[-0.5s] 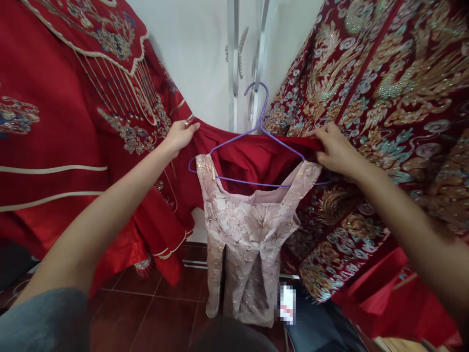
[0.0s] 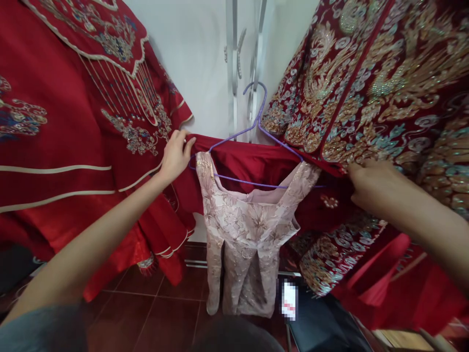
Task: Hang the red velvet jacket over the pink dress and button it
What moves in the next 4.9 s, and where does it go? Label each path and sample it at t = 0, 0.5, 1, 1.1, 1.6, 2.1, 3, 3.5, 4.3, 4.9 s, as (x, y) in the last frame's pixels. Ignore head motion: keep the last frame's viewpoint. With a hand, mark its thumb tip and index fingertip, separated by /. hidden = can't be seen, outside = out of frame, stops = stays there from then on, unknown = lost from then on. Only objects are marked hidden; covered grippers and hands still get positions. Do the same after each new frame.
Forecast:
red velvet jacket: (255, 164) (253, 170) (269, 173) (269, 174) (270, 181) (263, 172) (253, 193) (256, 196) (258, 197) (262, 196)
left hand: (193, 141)/(194, 140) (200, 153)/(197, 152) (238, 184)/(235, 176) (236, 184)/(234, 176) (215, 164)/(210, 169) (224, 185)/(214, 180) (244, 182)/(241, 176) (252, 184)/(253, 181) stops
right hand: (355, 185)/(350, 178) (303, 178)/(303, 176) (261, 203)/(265, 189) (272, 203)/(278, 182) (314, 181)/(312, 163) (293, 186)/(299, 166) (254, 184)/(254, 177) (258, 181)/(257, 176) stops

